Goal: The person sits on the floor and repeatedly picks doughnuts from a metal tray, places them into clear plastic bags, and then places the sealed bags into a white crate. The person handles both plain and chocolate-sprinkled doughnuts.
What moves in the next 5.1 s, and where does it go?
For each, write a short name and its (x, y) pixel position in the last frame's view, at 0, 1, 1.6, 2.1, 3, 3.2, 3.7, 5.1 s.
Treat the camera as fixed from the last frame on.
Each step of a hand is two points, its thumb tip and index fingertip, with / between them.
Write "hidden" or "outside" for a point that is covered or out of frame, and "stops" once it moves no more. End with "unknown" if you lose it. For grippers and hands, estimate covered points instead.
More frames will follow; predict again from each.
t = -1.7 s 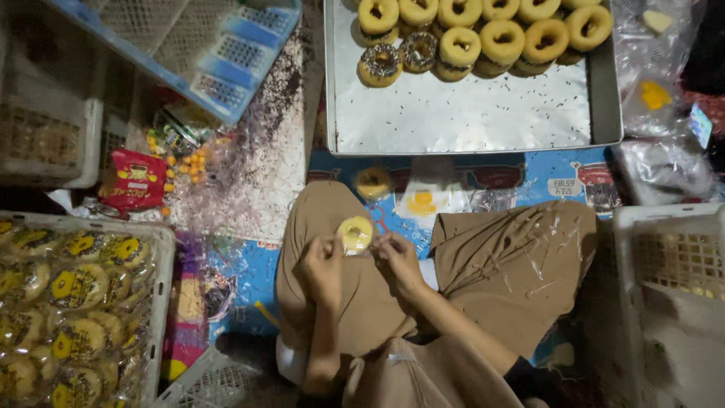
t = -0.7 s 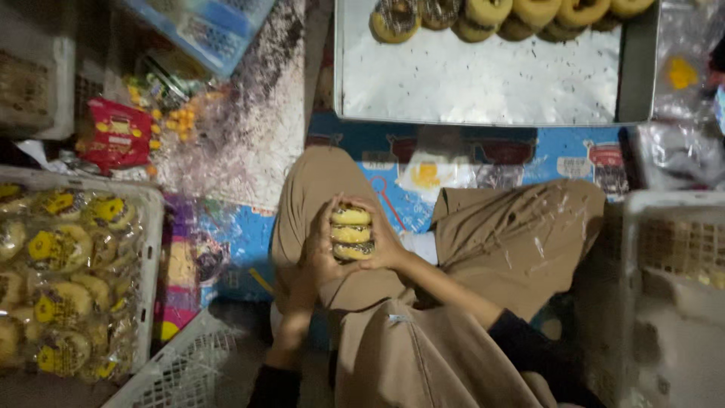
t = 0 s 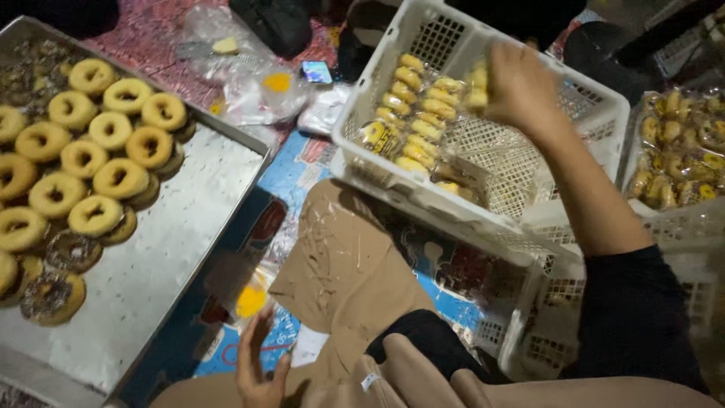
yellow doughnut with chocolate topping: (95, 214) (95, 214) (95, 214) (95, 214) (95, 214) (107, 207) (161, 327) hidden
clear plastic bag with yellow logo: hidden hidden hidden (240, 303) outside outside (127, 401) (212, 407)
left hand: (288, 351)/(254, 317) (236, 395)/(213, 384) outside/(211, 403) (298, 361)/(286, 350) outside outside outside outside
right hand: (466, 115)/(488, 55) (331, 229)/(326, 214) (224, 293)/(221, 283) (223, 290)/(215, 279) (139, 312)/(130, 284) (99, 218)/(120, 185) (162, 329)/(134, 299) (234, 375)/(222, 375)

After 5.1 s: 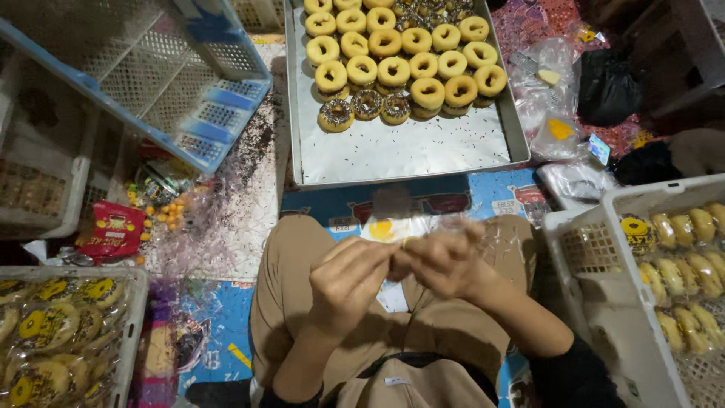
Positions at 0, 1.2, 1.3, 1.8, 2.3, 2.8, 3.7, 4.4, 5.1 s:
yellow doughnut with chocolate topping: hidden (316, 228) (322, 257) (334, 240) (344, 225) (344, 225) (344, 225) (344, 225) hidden
yellow doughnut with chocolate topping: (427, 93) (427, 93) (427, 93) (427, 93) (427, 93) (428, 96) (361, 211) (348, 224) (339, 233)
clear plastic bag with yellow logo: (399, 252) (319, 236) (323, 263) (334, 243) (344, 225) (344, 225) (344, 225) (344, 225) hidden
clear plastic bag with yellow logo: hidden hidden hidden (380, 235) (444, 197) (302, 230) (358, 214) (403, 259) (339, 234)
left hand: (394, 252)/(390, 243) (302, 247)/(301, 248) (306, 258)/(303, 261) (344, 220)/(338, 221) (422, 229)/(415, 205) (274, 223)/(287, 216) (346, 214)/(341, 195) (406, 255)/(399, 247) (320, 226)/(316, 229)
right hand: (410, 254)/(410, 245) (341, 246)/(343, 254) (344, 262)/(344, 267) (383, 213)/(386, 210) (412, 231)/(416, 191) (418, 97)/(448, 88) (373, 234)/(380, 210) (408, 271)/(411, 255) (361, 229)/(360, 230)

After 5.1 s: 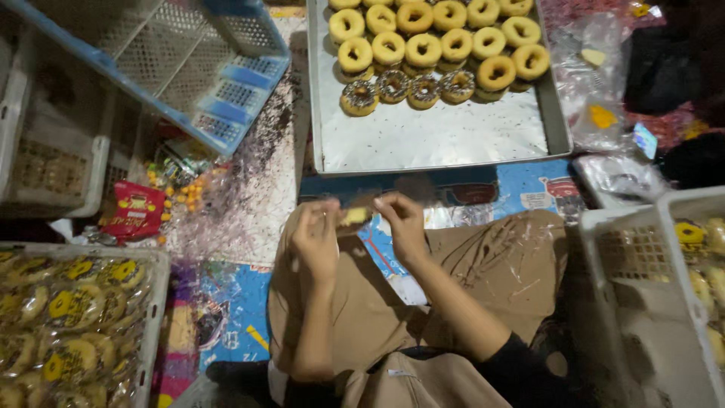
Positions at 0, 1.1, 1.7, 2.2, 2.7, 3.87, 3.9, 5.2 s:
yellow doughnut with chocolate topping: (355, 216) (356, 191) (356, 191) hidden hidden hidden hidden (346, 238)
golden-brown doughnut with chocolate topping: (495, 73) (495, 73) (494, 66) (414, 214) (382, 180) (364, 254) (363, 249) (351, 229)
clear plastic bag with yellow logo: (355, 216) (356, 191) (356, 191) hidden hidden hidden hidden (346, 238)
clear plastic bag with yellow logo: hidden (426, 194) (322, 174) (350, 183) (373, 184) (363, 252) (363, 247) (348, 222)
left hand: (335, 210)/(331, 212) (439, 205)/(444, 201) (293, 167)/(308, 159) (324, 178)/(338, 161) (366, 188)/(363, 168) (348, 201)/(347, 202) (345, 199)/(344, 202) (359, 258)/(326, 204)
right hand: (378, 213)/(377, 214) (429, 205)/(428, 189) (488, 71)/(485, 51) (416, 231)/(432, 200) (391, 209)/(395, 194) (432, 237)/(427, 212) (418, 234)/(414, 211) (344, 257)/(362, 208)

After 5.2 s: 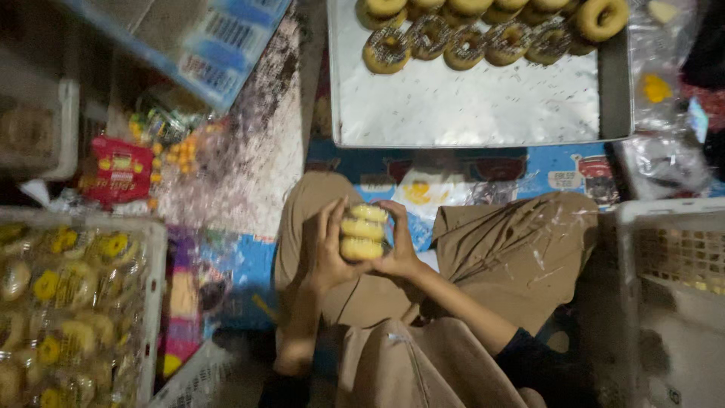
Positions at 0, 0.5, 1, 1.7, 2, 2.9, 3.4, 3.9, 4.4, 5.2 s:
yellow doughnut with chocolate topping: (361, 248) (490, 289) outside hidden hidden hidden hidden hidden hidden hidden
yellow doughnut with chocolate topping: (362, 230) (488, 258) outside hidden hidden hidden hidden hidden hidden hidden
golden-brown doughnut with chocolate topping: (366, 214) (498, 243) hidden hidden hidden hidden hidden hidden hidden hidden
chocolate-sprinkled doughnut: (386, 51) (386, 51) (386, 51) (386, 51) (386, 51) (386, 51) (368, 55) (380, 241) (375, 235) (499, 283)
clear plastic bag with yellow logo: (361, 248) (490, 289) outside hidden hidden hidden hidden hidden hidden hidden
clear plastic bag with yellow logo: (362, 230) (488, 258) outside hidden hidden hidden hidden hidden hidden hidden
clear plastic bag with yellow logo: (366, 214) (498, 243) hidden hidden hidden hidden hidden hidden hidden hidden
clear plastic bag with yellow logo: hidden hidden hidden hidden (424, 206) (507, 198) (282, 220) (340, 212) (379, 251) (514, 309)
left hand: (378, 257)/(343, 195) (446, 333)/(443, 230) (519, 307)/(517, 254) (407, 251)/(400, 228) (420, 217)/(406, 190) (466, 239)/(461, 198) (254, 223)/(268, 209) (316, 208)/(328, 186) (385, 234)/(392, 179) (467, 300)/(473, 291)
right hand: (360, 251)/(382, 199) (477, 300)/(517, 239) outside outside (432, 203)/(436, 195) (455, 246)/(465, 197) (358, 77)/(401, 46) (387, 258)/(398, 217) (428, 249)/(431, 238) (487, 296)/(488, 281)

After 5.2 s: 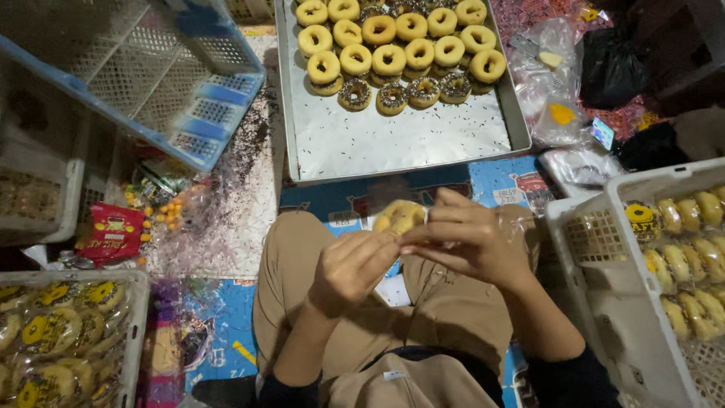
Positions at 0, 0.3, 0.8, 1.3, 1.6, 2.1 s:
chocolate-sprinkled doughnut: (401, 220) (376, 226) (327, 217) (342, 201) stops
clear plastic bag with yellow logo: (401, 223) (377, 228) (331, 220) (342, 201) stops
clear plastic bag with yellow logo: hidden hidden hidden (377, 229) (379, 219) (446, 197)
left hand: (394, 256)/(394, 243) (368, 250)/(369, 238) (313, 226)/(308, 234) (331, 213)/(328, 217) (358, 215)/(350, 199) (439, 245)/(440, 220)
right hand: (412, 254)/(408, 237) (436, 215)/(430, 203) (354, 224)/(352, 230) (377, 216)/(386, 202) (379, 203)/(379, 190) (428, 232)/(429, 200)

